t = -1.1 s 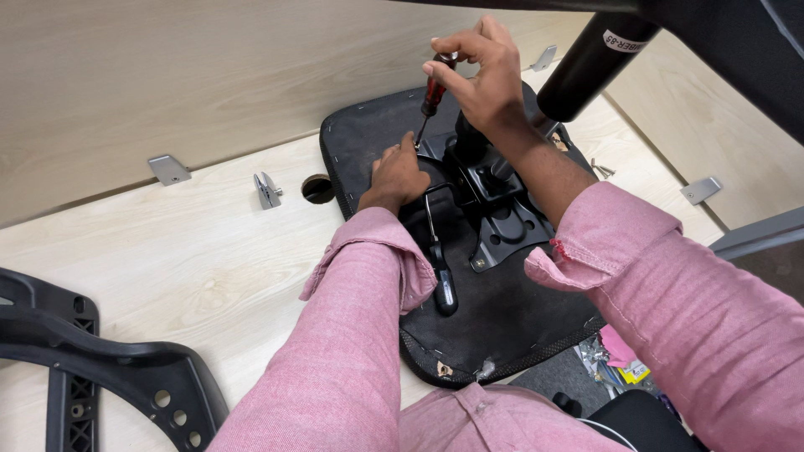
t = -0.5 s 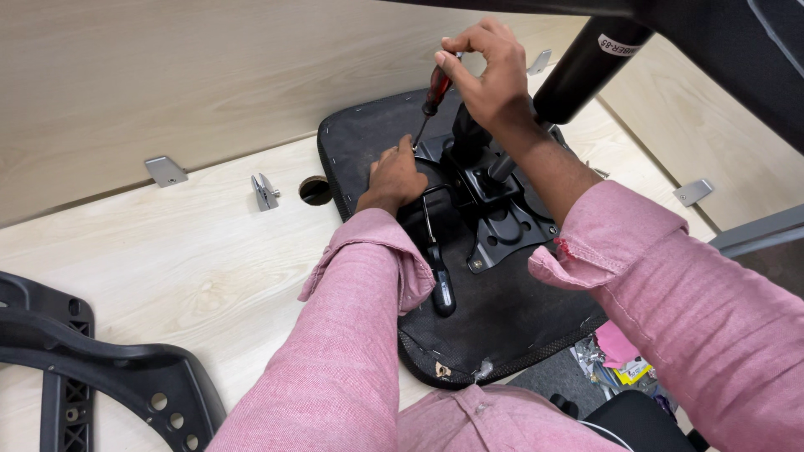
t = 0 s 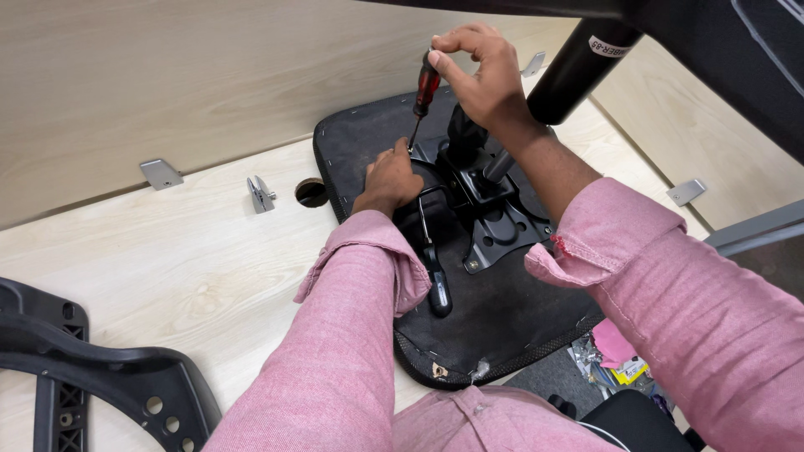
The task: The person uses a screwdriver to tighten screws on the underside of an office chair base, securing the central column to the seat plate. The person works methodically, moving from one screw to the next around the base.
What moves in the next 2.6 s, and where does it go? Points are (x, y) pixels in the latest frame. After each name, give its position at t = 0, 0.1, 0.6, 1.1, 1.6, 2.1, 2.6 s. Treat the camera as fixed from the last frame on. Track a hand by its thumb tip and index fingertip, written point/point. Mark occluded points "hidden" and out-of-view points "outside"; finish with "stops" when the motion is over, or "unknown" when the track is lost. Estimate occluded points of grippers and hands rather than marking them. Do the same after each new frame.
right hand: (436, 60)/(434, 49) (438, 59)/(430, 47) (436, 57)/(433, 52) (427, 52)/(432, 50) (428, 65)/(448, 57) (422, 64)/(439, 66) (421, 62)/(430, 62)

